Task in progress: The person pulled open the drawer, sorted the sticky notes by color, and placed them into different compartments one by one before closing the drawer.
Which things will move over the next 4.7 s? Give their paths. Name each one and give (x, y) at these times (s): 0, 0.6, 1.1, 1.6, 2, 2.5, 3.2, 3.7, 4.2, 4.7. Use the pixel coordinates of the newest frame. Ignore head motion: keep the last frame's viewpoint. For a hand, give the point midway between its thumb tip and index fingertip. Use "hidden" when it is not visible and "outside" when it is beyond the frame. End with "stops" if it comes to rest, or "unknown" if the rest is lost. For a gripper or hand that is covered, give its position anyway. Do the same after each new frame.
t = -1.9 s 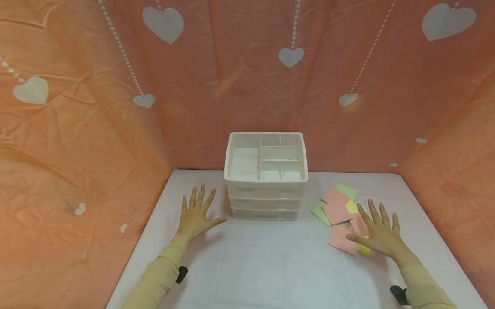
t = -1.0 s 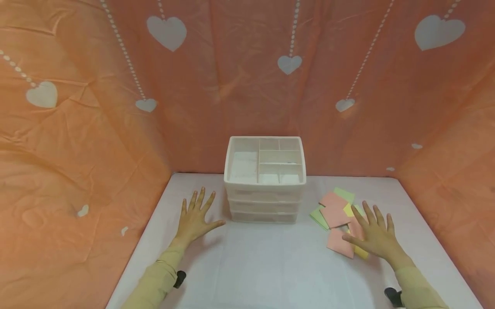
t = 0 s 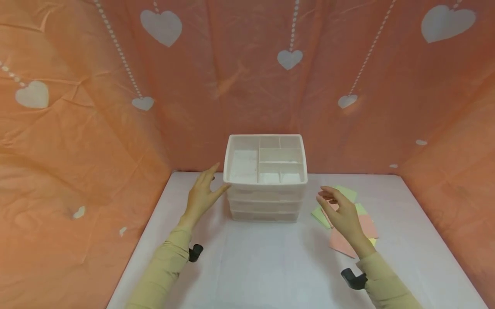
clear plastic drawer: (265, 194) (265, 194) (266, 195) (265, 196) (264, 201) (264, 206) (264, 211) stops
right hand: (316, 194) (271, 205) (260, 202) (258, 204) (257, 213) (261, 221) (262, 234) (260, 241) (279, 233) (322, 219)

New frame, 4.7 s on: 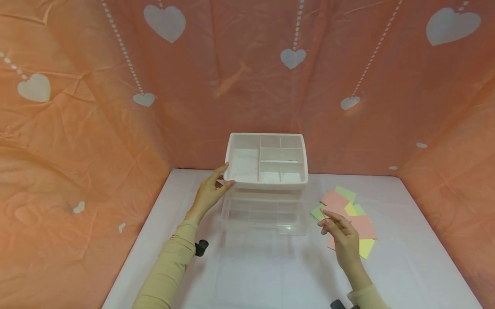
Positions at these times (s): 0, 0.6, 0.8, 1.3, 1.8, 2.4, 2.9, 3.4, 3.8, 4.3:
pink sticky note pad: (334, 243) (334, 243) (334, 243) (341, 243) (344, 245) (349, 240) (345, 219) (317, 197) (285, 189) (256, 201)
right hand: (322, 218) (343, 223) (345, 228) (347, 238) (350, 244) (357, 236) (358, 216) (331, 193) (296, 184) (262, 190)

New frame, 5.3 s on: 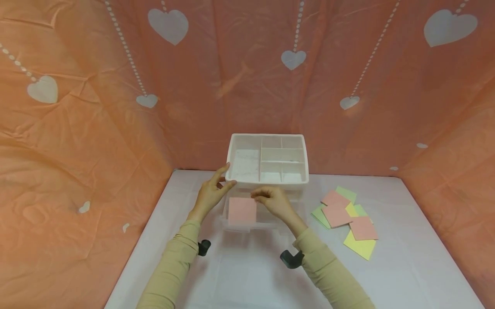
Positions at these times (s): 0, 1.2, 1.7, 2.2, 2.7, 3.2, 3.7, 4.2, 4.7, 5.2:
pink sticky note pad: (364, 228) (364, 228) (364, 228) (364, 228) (364, 228) (363, 227) (363, 228) (366, 230) (374, 227) (370, 212)
right hand: (249, 197) (269, 193) (311, 193) (345, 202) (364, 217) (369, 228) (368, 231) (377, 231) (383, 229) (384, 218)

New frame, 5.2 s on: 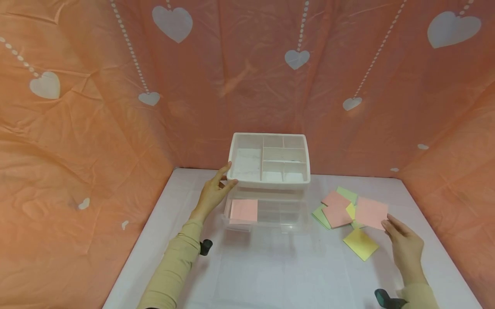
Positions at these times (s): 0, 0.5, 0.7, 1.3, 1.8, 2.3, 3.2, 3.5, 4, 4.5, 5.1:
pink sticky note pad: (371, 214) (356, 198) (346, 194) (304, 189) (279, 197) (272, 203) (272, 212) stops
right hand: (384, 220) (367, 200) (358, 196) (316, 191) (289, 195) (279, 201) (280, 207) (282, 201) (295, 193) (322, 191) (341, 203)

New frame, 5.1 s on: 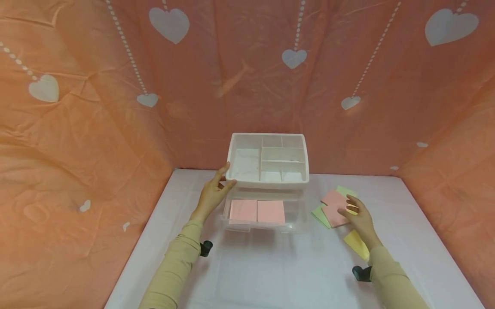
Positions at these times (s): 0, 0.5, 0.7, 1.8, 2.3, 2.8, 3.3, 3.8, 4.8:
pink sticky note pad: (336, 215) (336, 215) (337, 215) (340, 211) (347, 201) (341, 188) (323, 180) (300, 190) (289, 212)
right hand: (341, 202) (347, 214) (347, 216) (348, 213) (356, 204) (352, 189) (336, 179) (310, 183) (291, 201)

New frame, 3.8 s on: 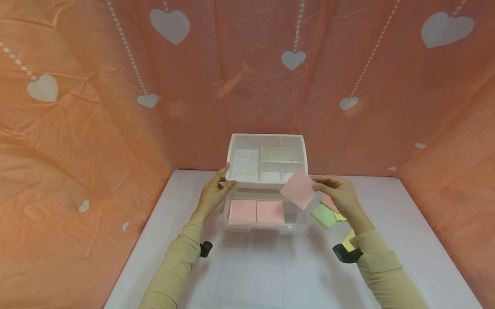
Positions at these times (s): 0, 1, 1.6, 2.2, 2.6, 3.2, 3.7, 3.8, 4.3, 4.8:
pink sticky note pad: (299, 190) (288, 212) stops
pink sticky note pad: (328, 203) (328, 203) (328, 203) (328, 203) (328, 203) (328, 203) (334, 197) (334, 197) stops
right hand: (310, 183) (290, 200) (289, 198) (317, 186) (337, 184) (345, 197) (341, 203) (340, 204) (340, 209) (347, 202)

